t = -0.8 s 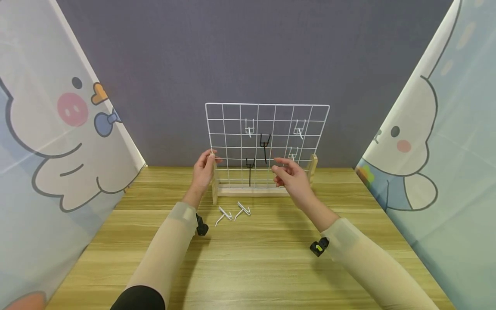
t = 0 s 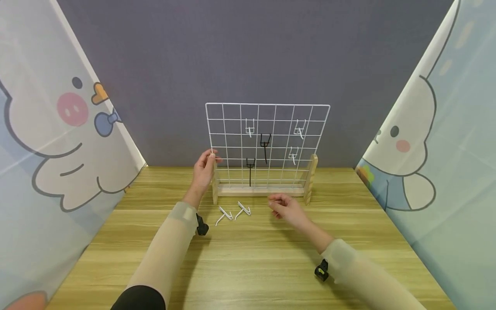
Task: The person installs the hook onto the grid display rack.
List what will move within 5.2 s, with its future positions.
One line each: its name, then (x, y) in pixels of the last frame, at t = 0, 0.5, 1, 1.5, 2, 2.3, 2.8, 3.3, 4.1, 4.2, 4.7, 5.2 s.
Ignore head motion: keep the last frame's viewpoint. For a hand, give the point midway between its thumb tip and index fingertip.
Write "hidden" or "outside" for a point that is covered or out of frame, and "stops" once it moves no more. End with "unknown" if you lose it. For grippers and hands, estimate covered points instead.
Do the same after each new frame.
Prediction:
right hand: (268, 204) (256, 208) (249, 206) (247, 212) (246, 213) (247, 212) (248, 211) (248, 212) (253, 220) stops

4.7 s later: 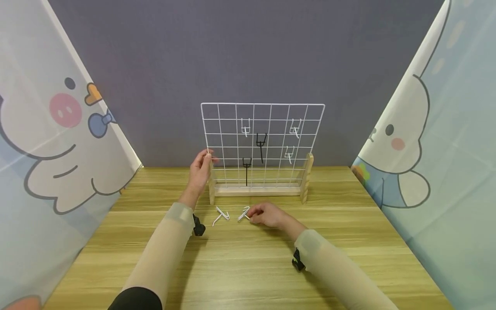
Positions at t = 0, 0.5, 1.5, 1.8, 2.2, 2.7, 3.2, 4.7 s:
white wire hook: (245, 214) (245, 214) (251, 206) (256, 202) (262, 196) (269, 182) (271, 169) (273, 164)
right hand: (247, 224) (248, 223) (252, 216) (258, 211) (265, 203) (270, 188) (272, 175) (272, 168)

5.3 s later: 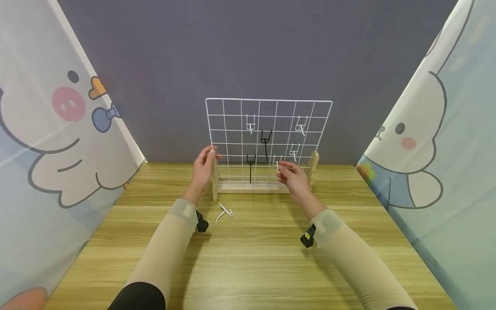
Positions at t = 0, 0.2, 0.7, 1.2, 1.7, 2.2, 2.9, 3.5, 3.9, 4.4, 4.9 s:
right hand: (279, 166) (282, 170) (283, 183) (270, 201) (252, 205) (234, 207) (226, 217) (228, 215) (228, 214) (228, 213) (229, 226)

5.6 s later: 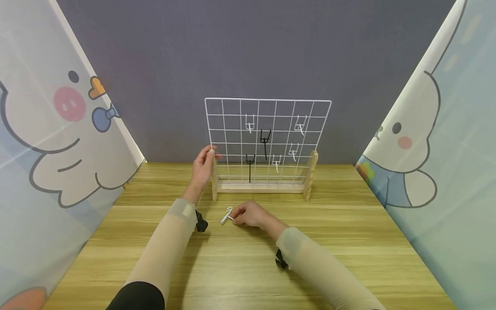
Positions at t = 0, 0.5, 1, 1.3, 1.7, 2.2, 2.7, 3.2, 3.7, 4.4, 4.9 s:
white wire hook: (228, 216) (229, 216) (229, 218) (230, 217) (231, 213) (229, 203) (226, 180) (229, 157) (230, 145) (231, 138) (231, 137)
right hand: (230, 226) (232, 225) (232, 224) (232, 225) (231, 224) (228, 213) (224, 188) (226, 161) (226, 148) (226, 141) (227, 140)

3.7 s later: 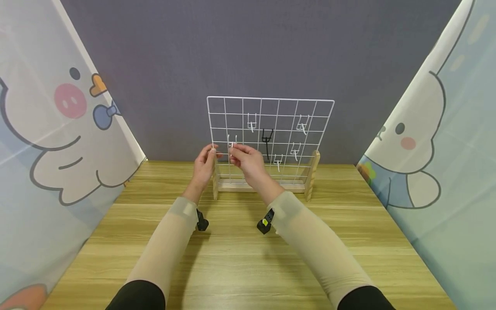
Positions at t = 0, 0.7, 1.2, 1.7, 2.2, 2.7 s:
right hand: (227, 147) (228, 139) (229, 139) (229, 139) (231, 142) (229, 158)

